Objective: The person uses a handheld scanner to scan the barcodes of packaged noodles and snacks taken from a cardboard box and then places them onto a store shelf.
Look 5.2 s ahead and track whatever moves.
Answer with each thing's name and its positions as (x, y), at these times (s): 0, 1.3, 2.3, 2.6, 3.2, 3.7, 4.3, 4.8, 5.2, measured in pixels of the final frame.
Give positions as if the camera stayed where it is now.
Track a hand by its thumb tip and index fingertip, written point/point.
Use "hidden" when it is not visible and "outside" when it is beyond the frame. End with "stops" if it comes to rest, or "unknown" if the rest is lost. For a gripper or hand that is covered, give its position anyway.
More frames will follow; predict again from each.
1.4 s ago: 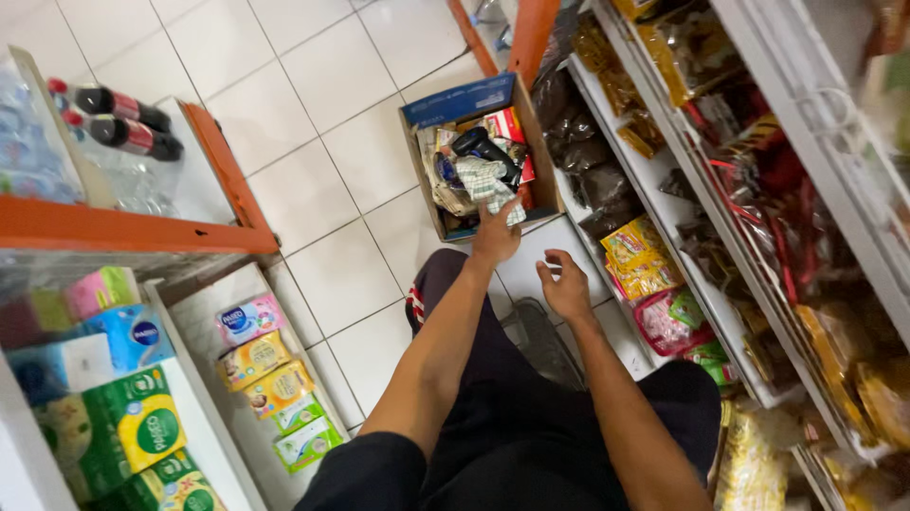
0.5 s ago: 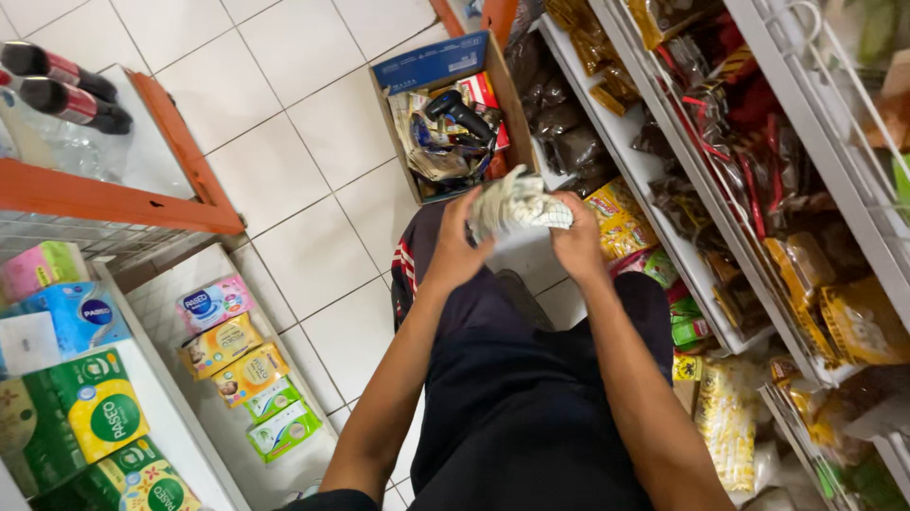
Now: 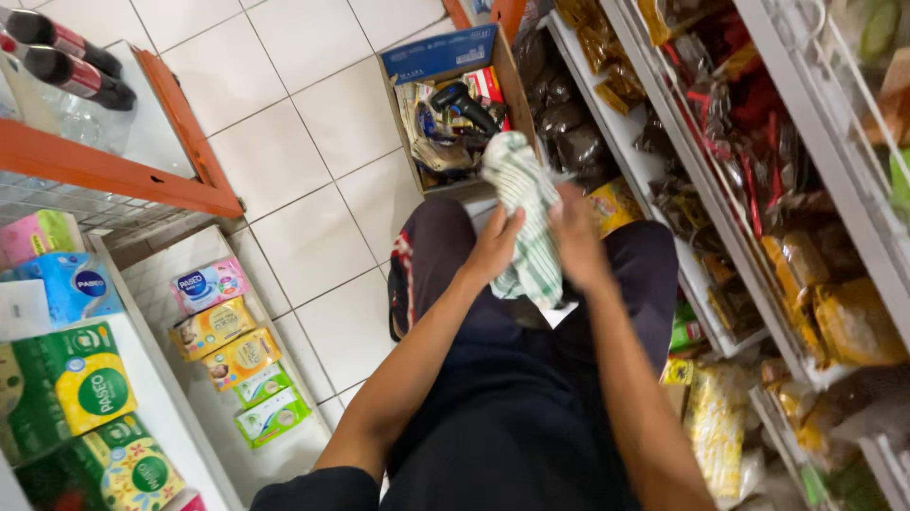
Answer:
green and white checked cloth: (526, 220) (482, 176) (496, 184) stops
black handheld barcode scanner: (461, 104) (461, 104) (416, 115) (439, 96) (474, 126) (458, 143) (475, 221) (502, 226) (528, 217)
strip of blue and gold sachets: (431, 131) (431, 131) (390, 125) (391, 114) (389, 146) (429, 197) (435, 250) (450, 233) (455, 230)
left hand: (521, 212)/(523, 204) (461, 220)/(457, 212) (450, 197)/(443, 195) (441, 183)/(433, 189) (364, 190)/(384, 178) (433, 227)/(427, 237) (429, 227)/(447, 222) (465, 261)/(460, 232) (454, 235)/(465, 222)
right hand: (554, 207)/(565, 189) (481, 203)/(485, 181) (450, 165)/(453, 156) (459, 152)/(464, 164) (479, 181)/(481, 176) (462, 193)/(462, 193) (469, 271)/(472, 250) (489, 253)/(495, 235) (493, 248)/(503, 225)

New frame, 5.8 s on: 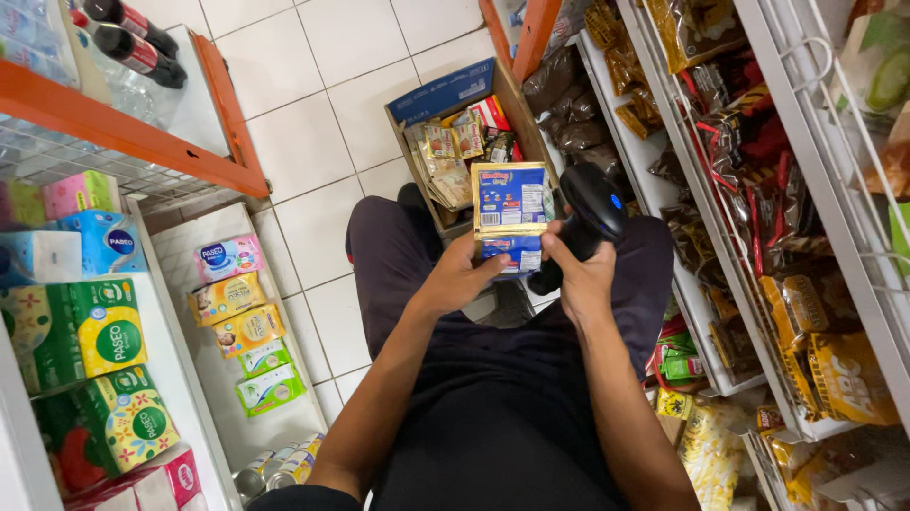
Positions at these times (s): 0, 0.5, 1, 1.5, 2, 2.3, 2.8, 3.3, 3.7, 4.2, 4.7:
black handheld barcode scanner: (589, 210) (563, 227) (522, 251) (531, 252) (572, 213) (533, 233) (500, 267) (568, 226) (583, 211) (572, 202) (569, 213)
strip of blue and gold sachets: (510, 213) (493, 172) (502, 160) (497, 170) (495, 213) (471, 198) (464, 183) (489, 211) (494, 220) (490, 228) (488, 241)
left hand: (507, 259)/(513, 235) (491, 205)/(502, 199) (497, 198)/(509, 190) (492, 206)/(503, 198) (478, 226)/(492, 217) (459, 217)/(475, 216) (444, 195)/(465, 194) (457, 194)/(480, 196) (480, 249)/(449, 209) (481, 214)/(477, 208) (482, 211)/(483, 205)
right hand: (544, 237)/(564, 209) (532, 253)/(538, 239) (499, 278)/(507, 275) (502, 278)/(512, 274) (525, 227)/(538, 214) (504, 250)/(524, 229) (481, 294)/(493, 278) (522, 236)/(535, 222) (531, 226)/(545, 216) (520, 223)/(535, 200) (517, 218)/(528, 204)

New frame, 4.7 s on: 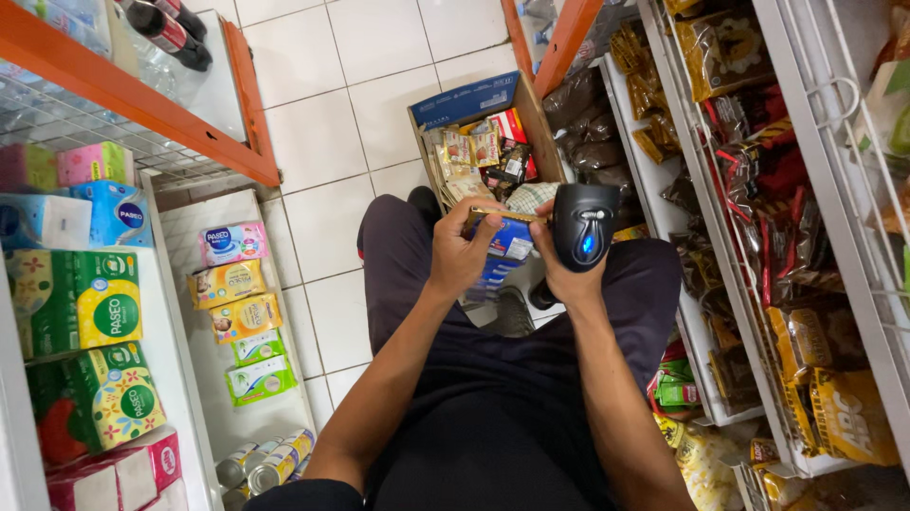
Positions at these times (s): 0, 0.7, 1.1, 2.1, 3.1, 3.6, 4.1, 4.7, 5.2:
black handheld barcode scanner: (584, 226) (571, 232) (594, 210) (499, 266) (568, 227) (509, 269) (503, 278) (577, 223) (593, 223)
strip of blue and gold sachets: (502, 246) (509, 221) (519, 202) (485, 184) (505, 223) (477, 192) (479, 197) (511, 224) (516, 242)
left hand: (500, 216)/(501, 210) (490, 184)/(498, 196) (511, 236)/(509, 198) (477, 214)/(477, 193) (489, 229)/(501, 229) (454, 196)/(474, 196) (455, 198)/(476, 202) (508, 256)/(480, 201) (502, 231)/(494, 215)
right hand: (532, 226)/(545, 213) (523, 242)/(541, 225) (545, 222)/(558, 210) (472, 293)/(482, 292) (530, 237)/(541, 224) (485, 291)/(500, 283) (481, 302)/(495, 295) (532, 239)/(549, 224) (542, 248)/(557, 227)

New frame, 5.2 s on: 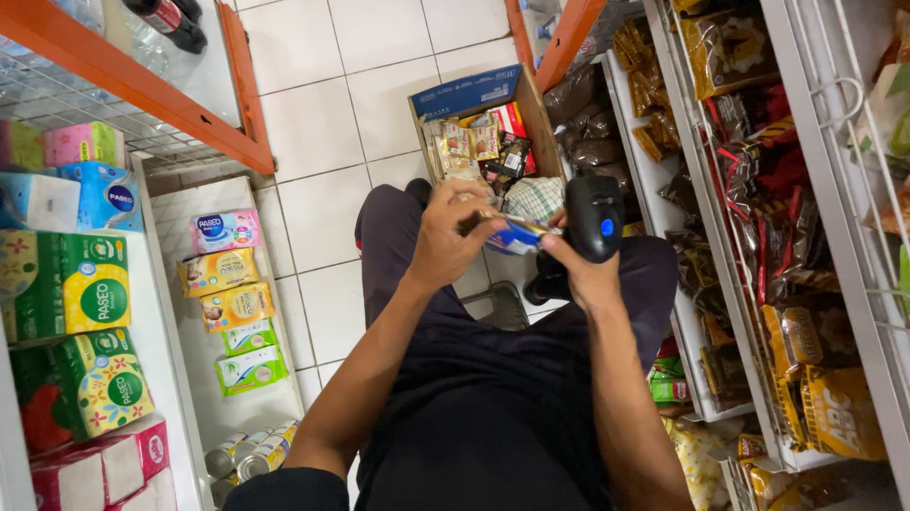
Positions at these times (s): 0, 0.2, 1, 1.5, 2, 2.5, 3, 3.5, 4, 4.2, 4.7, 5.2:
black handheld barcode scanner: (593, 217) (577, 228) (578, 213) (503, 259) (527, 259) (531, 265) (556, 254) (587, 226) (585, 234) (576, 234) (535, 237) (540, 227)
strip of blue and gold sachets: (516, 234) (508, 231) (502, 199) (493, 177) (483, 177) (511, 144) (513, 156) (525, 237) (523, 236) (517, 241) (487, 238) (496, 236)
left hand: (503, 222)/(495, 206) (497, 202)/(492, 199) (497, 222)/(500, 215) (492, 208)/(498, 199) (467, 188)/(486, 183) (493, 153)/(516, 146) (501, 166)/(516, 160) (535, 223)/(521, 180) (530, 252)/(527, 213) (520, 252)/(513, 221) (474, 212)/(482, 215) (485, 223)/(492, 209)
right hand: (542, 241)/(557, 220) (524, 250)/(545, 219) (534, 229)/(543, 227) (475, 286)/(484, 284) (497, 285)/(502, 279) (500, 289)/(507, 288) (520, 274)/(533, 268) (544, 237)/(559, 226) (542, 248)/(556, 231) (536, 249)/(549, 238) (504, 257)/(515, 247) (510, 244)/(521, 237)

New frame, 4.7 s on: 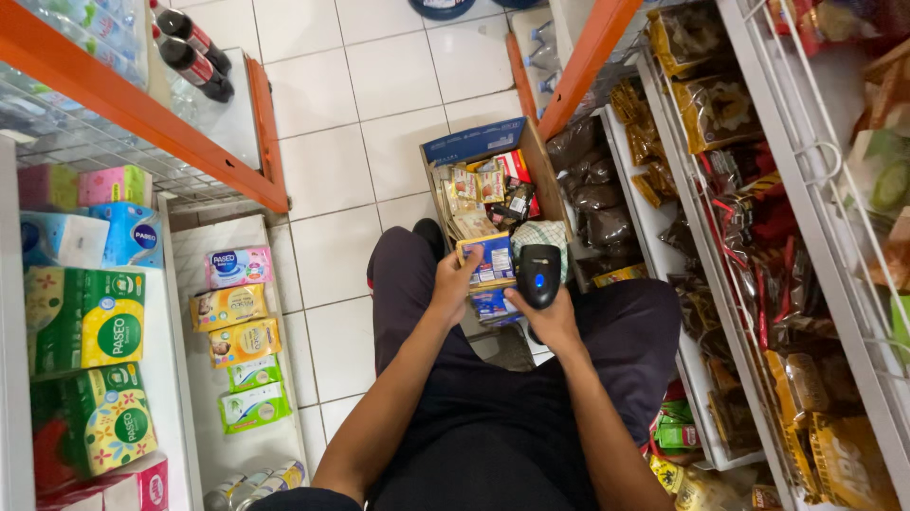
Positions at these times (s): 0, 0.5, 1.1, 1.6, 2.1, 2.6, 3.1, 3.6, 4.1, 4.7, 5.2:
green and white checked cloth: (540, 238) (540, 238) (540, 238) (540, 238) (540, 238) (540, 238) (540, 238) (526, 231) (509, 224) (532, 227) (546, 230)
black handheld barcode scanner: (537, 275) (542, 265) (524, 297) (511, 308) (528, 299) (508, 315) (566, 258) (568, 250) (493, 271) (544, 254) (544, 255)
strip of blue and gold sachets: (491, 275) (499, 273) (490, 245) (495, 247) (480, 249) (475, 242) (473, 243) (466, 239) (461, 219) (465, 241) (476, 241)
left hand: (479, 250)/(486, 253) (489, 261)/(496, 248) (497, 274)/(484, 242) (499, 276)/(484, 242) (477, 252)/(475, 240) (477, 253)/(464, 234) (473, 252)/(458, 236) (471, 257)/(449, 234) (463, 249)/(441, 226) (449, 243)/(457, 236) (454, 236)/(462, 227)
right hand: (508, 294)/(518, 284) (513, 282)/(524, 275) (501, 318)/(508, 321) (490, 331)/(498, 337) (505, 321)/(515, 317) (492, 346)/(505, 337) (540, 263)/(548, 260) (537, 255)/(545, 246) (491, 294)/(500, 261) (523, 268)/(532, 264) (516, 269)/(524, 257)

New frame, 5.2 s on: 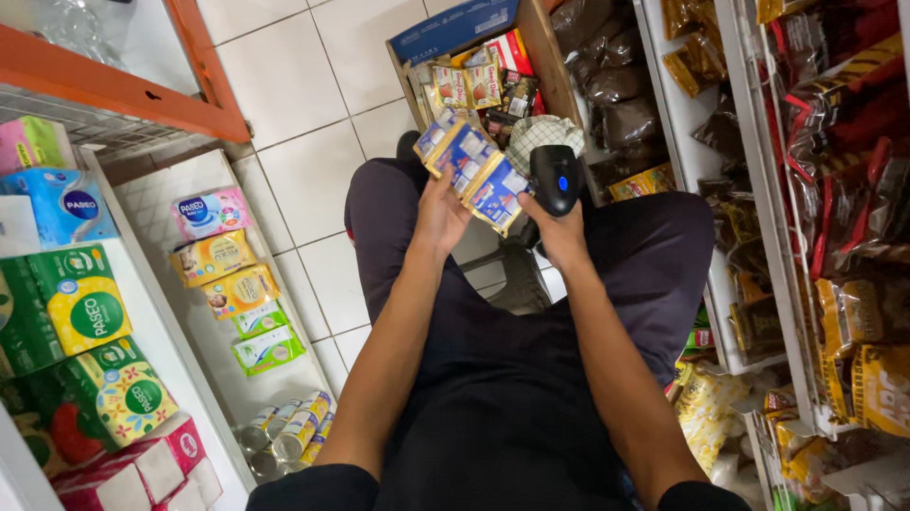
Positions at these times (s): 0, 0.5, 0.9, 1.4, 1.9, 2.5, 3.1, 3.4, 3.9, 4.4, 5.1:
black handheld barcode scanner: (555, 179) (544, 195) (541, 231) (622, 224) (822, 218) outside outside hidden hidden hidden hidden
strip of blue and gold sachets: (473, 169) (475, 177) (476, 121) (548, 114) (782, 202) outside outside hidden hidden hidden hidden
left hand: (447, 167)/(456, 153) (471, 176)/(464, 154) (479, 126)/(470, 103) (546, 112)/(540, 83) (729, 220)/(760, 195) outside outside unknown
right hand: (522, 199)/(530, 183) (514, 214)/(521, 210) (520, 259)/(535, 247) (585, 241)/(591, 240) (808, 213)/(771, 183) outside outside unknown

